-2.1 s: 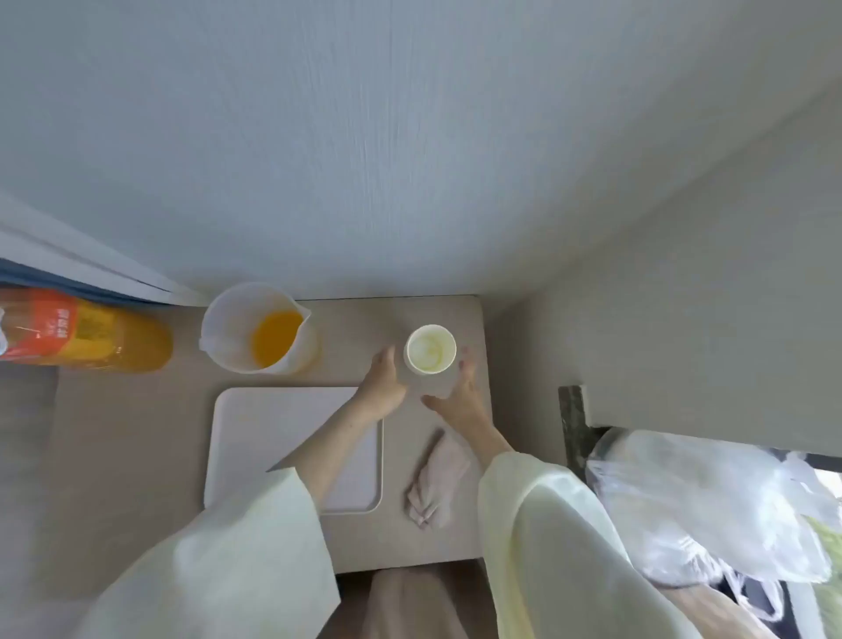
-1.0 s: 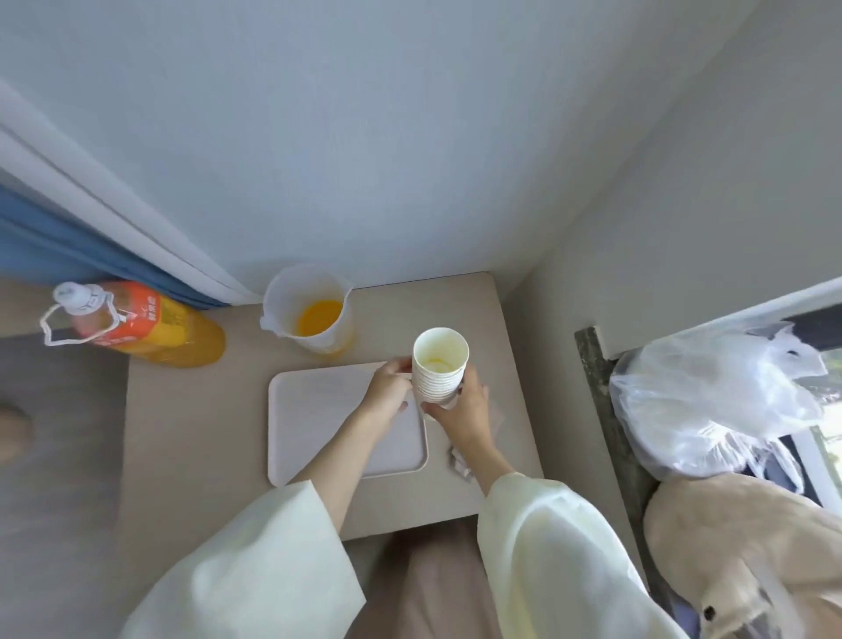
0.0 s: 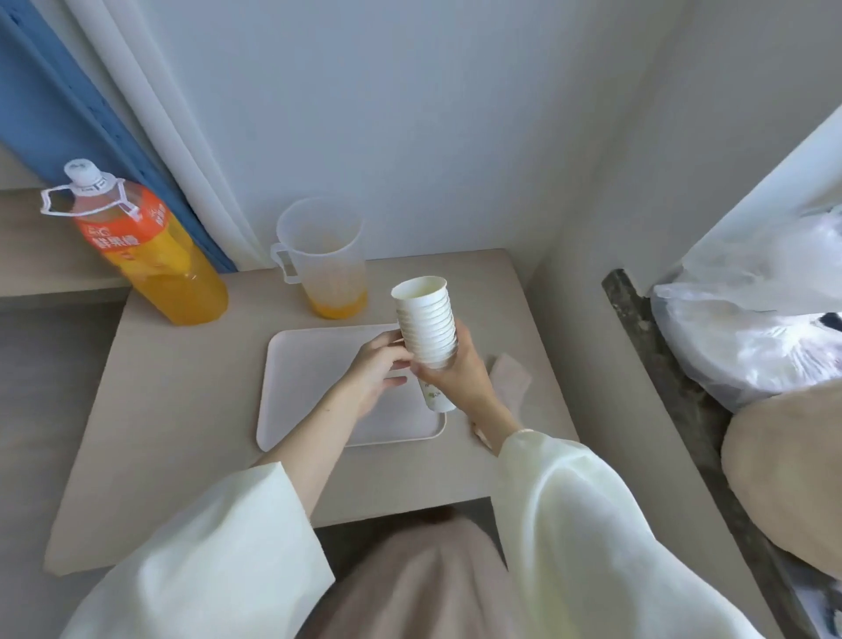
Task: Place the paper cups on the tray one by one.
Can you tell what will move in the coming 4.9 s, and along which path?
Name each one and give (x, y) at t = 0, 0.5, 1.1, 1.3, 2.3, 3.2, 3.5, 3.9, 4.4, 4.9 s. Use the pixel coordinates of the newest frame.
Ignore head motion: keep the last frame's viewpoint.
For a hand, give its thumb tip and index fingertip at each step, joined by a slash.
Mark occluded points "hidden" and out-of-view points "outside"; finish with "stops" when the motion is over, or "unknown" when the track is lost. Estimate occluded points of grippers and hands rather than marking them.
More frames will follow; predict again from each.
stack of paper cups: (428, 340) (439, 424) (440, 486) (441, 472) (387, 363) (387, 367) (380, 379) (375, 396) (385, 390) (390, 369)
white paper cup with green print: hidden hidden hidden (404, 387) (286, 336) (279, 337) stops
left hand: (409, 358)/(417, 336) (425, 400)/(403, 370) (464, 444)/(396, 370) (394, 378)/(340, 343) (303, 347)/(269, 320) (295, 352)/(237, 309) (357, 355)/(337, 323) (388, 382)/(366, 336) (340, 316)/(318, 298) (333, 347)/(334, 296)
right hand: (410, 366)/(437, 325) (418, 453)/(481, 372) (414, 530)/(471, 435) (415, 510)/(470, 417) (369, 393)/(406, 338) (369, 399)/(412, 338) (360, 416)/(398, 348) (364, 433)/(392, 362) (379, 423)/(397, 355) (377, 402)/(411, 335)

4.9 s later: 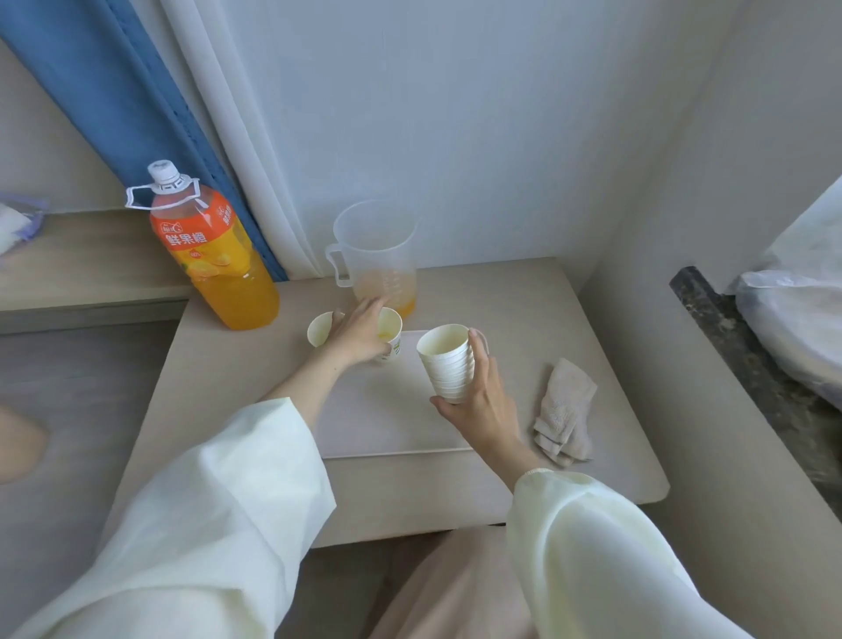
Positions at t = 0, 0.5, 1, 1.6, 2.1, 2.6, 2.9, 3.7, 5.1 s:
stack of paper cups: (447, 366) (443, 362) (452, 366) (461, 399) (483, 373) (490, 353) (488, 355) (492, 355) (549, 374)
left hand: (385, 347)/(386, 296) (384, 344)/(381, 295) (391, 331)/(389, 296) (479, 383)/(452, 342) (427, 311)/(397, 269) (437, 348)/(431, 288) (432, 348)/(432, 291) (427, 340)/(434, 293) (497, 339)/(483, 289)
right hand: (433, 403)/(470, 330) (429, 398)/(466, 329) (439, 402)/(475, 337) (449, 436)/(479, 358) (472, 408)/(505, 338) (468, 381)/(520, 322) (463, 380)/(519, 327) (468, 382)/(524, 330) (528, 395)/(582, 342)

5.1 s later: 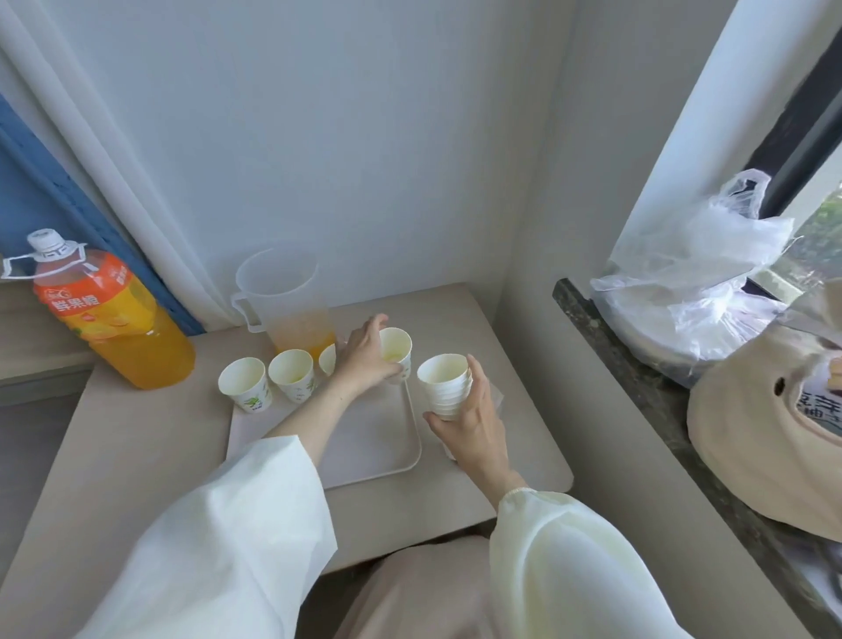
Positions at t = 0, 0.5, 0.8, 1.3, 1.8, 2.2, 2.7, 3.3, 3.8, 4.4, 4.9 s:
stack of paper cups: (445, 389) (440, 375) (437, 381) (429, 384) (426, 386) (427, 387) (412, 447) (409, 444) (431, 389) (428, 389) (426, 395)
left hand: (401, 364)/(384, 319) (386, 371)/(376, 324) (392, 373)/(380, 325) (359, 384)/(342, 330) (353, 379)/(341, 334) (358, 384)/(345, 330) (430, 446)/(409, 395) (364, 435)/(370, 421) (394, 407)/(396, 389) (381, 402)/(383, 389) (359, 400)/(360, 389)
right hand: (428, 412)/(470, 356) (420, 394)/(466, 348) (416, 400)/(463, 352) (408, 405)/(454, 356) (408, 409)/(450, 359) (406, 411)/(451, 359) (390, 480)/(434, 411) (394, 480)/(432, 413) (414, 410)/(451, 367) (413, 413)/(448, 366) (411, 421)/(445, 372)

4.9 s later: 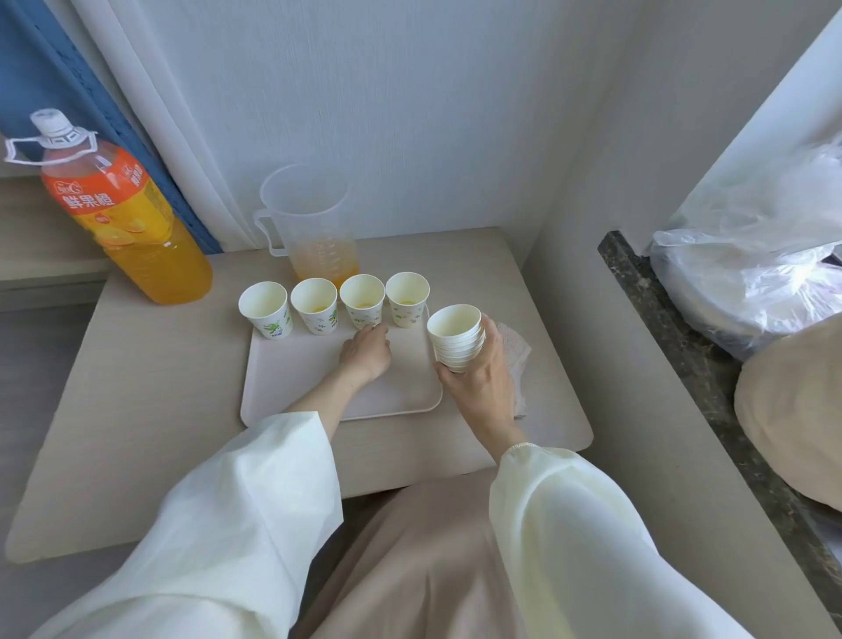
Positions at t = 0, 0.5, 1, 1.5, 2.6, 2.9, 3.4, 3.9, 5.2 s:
stack of paper cups: (457, 339) (433, 374) (400, 394) (369, 366) (358, 366) (354, 367) (351, 389) (370, 398) (380, 370)
white paper cup with green print: hidden hidden (384, 358) (273, 356) (271, 345) (270, 344) (261, 347) stops
left hand: (382, 337)/(383, 326) (449, 355)/(434, 340) (383, 341)/(371, 327) (284, 358)/(250, 325) (285, 352)/(252, 322) (286, 358)/(249, 323) (356, 387)/(343, 357) (372, 383)/(363, 372) (338, 353)/(299, 306)
right hand: (439, 363)/(480, 316) (416, 403)/(455, 345) (388, 424)/(418, 360) (357, 398)/(390, 333) (345, 398)/(379, 331) (343, 397)/(374, 342) (340, 419)/(368, 355) (365, 430)/(384, 367) (367, 399)/(400, 337)

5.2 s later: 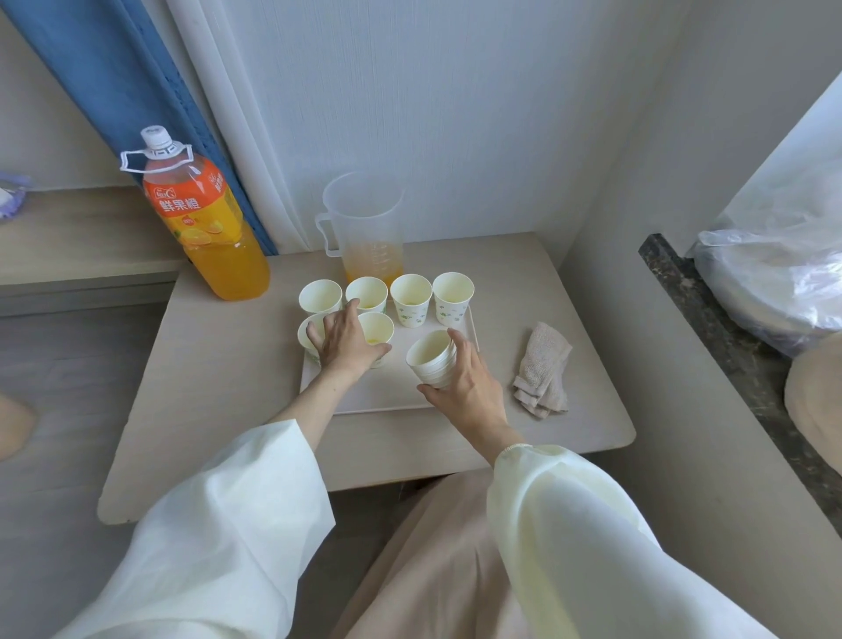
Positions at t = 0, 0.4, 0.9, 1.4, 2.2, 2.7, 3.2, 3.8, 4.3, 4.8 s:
stack of paper cups: (433, 360) (431, 359) (435, 361) (441, 389) (478, 369) (475, 359) (471, 358) (470, 358) (469, 388) (475, 389)
left hand: (391, 344)/(356, 300) (388, 342)/(354, 301) (391, 334)/(364, 304) (455, 381)/(437, 356) (441, 342)/(403, 288) (443, 340)/(408, 290) (439, 338)/(407, 292) (442, 343)/(407, 294) (488, 369)/(468, 355) (487, 360)/(456, 352)
right hand: (420, 386)/(451, 329) (420, 385)/(451, 328) (424, 389)/(453, 344) (430, 414)/(451, 365) (459, 391)/(492, 347) (458, 380)/(489, 338) (453, 379)/(484, 337) (455, 383)/(487, 341) (454, 402)/(481, 369) (463, 407)/(488, 371)

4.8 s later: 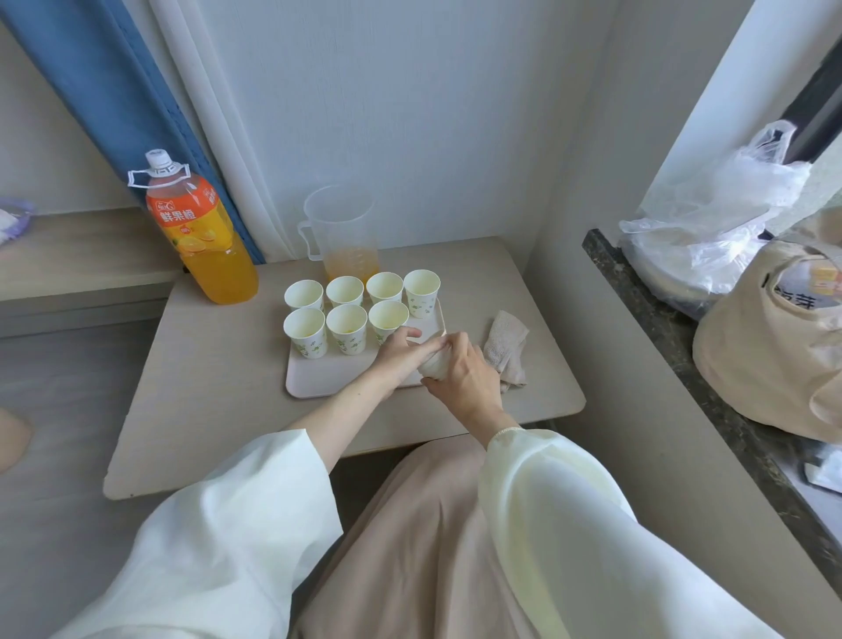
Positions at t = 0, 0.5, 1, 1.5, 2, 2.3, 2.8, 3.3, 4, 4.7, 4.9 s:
stack of paper cups: (437, 361) (460, 363) (479, 343) (480, 341) (475, 345) (475, 346) (476, 347) (478, 348) (446, 375) (410, 377) (403, 372)
white paper cup with green print: hidden (431, 341) (438, 315) (437, 317) (434, 319) (433, 318) (434, 319) (433, 318) (427, 321) stops
left hand: (445, 335)/(422, 333) (427, 315)/(411, 326) (450, 316)/(424, 279) (450, 323)/(413, 273) (444, 326)/(415, 278) (440, 330)/(416, 280) (447, 325)/(418, 279) (448, 326)/(418, 278) (451, 362)/(435, 346) (341, 352)/(302, 324) (346, 360)/(310, 322)
right hand: (427, 377)/(448, 345) (448, 378)/(469, 350) (467, 356)/(496, 326) (469, 352)/(495, 325) (463, 355)/(490, 328) (462, 356)/(489, 329) (462, 357)/(490, 330) (464, 360)/(492, 331) (430, 392)/(456, 362) (400, 398)/(421, 353) (393, 393)/(412, 351)

